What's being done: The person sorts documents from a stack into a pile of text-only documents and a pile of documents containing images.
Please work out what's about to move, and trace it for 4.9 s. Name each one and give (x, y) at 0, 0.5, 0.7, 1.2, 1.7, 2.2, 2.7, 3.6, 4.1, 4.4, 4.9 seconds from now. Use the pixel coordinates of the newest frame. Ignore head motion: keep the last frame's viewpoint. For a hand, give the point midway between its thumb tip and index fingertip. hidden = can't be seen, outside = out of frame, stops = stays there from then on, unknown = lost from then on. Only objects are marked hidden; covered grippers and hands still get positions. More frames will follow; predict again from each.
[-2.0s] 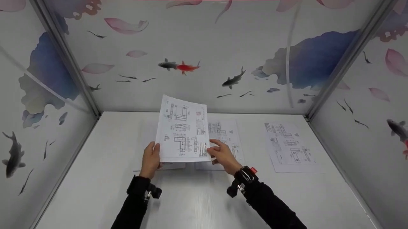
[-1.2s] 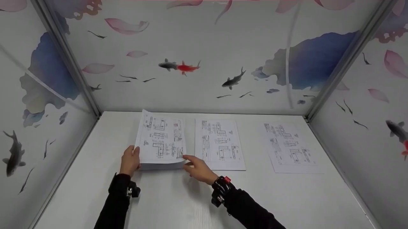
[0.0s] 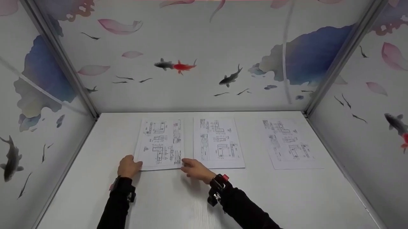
left hand: (141, 161) (141, 162) (140, 159) (141, 159) (152, 156) (172, 157) (186, 157) (194, 159) stops
right hand: (185, 164) (183, 166) (183, 165) (191, 164) (216, 153) (252, 148) (273, 152) (271, 152) (274, 157) (275, 156) (271, 151)

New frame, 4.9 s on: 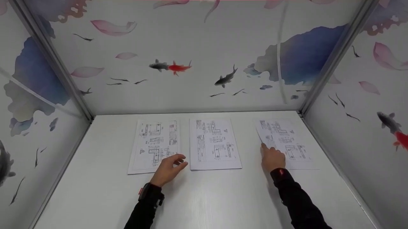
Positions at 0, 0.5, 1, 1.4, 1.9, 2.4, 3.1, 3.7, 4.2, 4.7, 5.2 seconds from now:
technical drawing sheet: (285, 144) (284, 144) (259, 133) (237, 124) (203, 130) (197, 129) (203, 134) (210, 140) (213, 139) (213, 144) (213, 143)
left hand: (190, 161) (193, 161) (206, 160) (211, 154) (207, 137) (192, 134) (192, 136) (196, 150) (198, 150) (198, 158) (197, 160)
right hand: (267, 150) (270, 151) (255, 144) (237, 140) (212, 151) (206, 153) (229, 136) (229, 145) (233, 148) (236, 152) (239, 152)

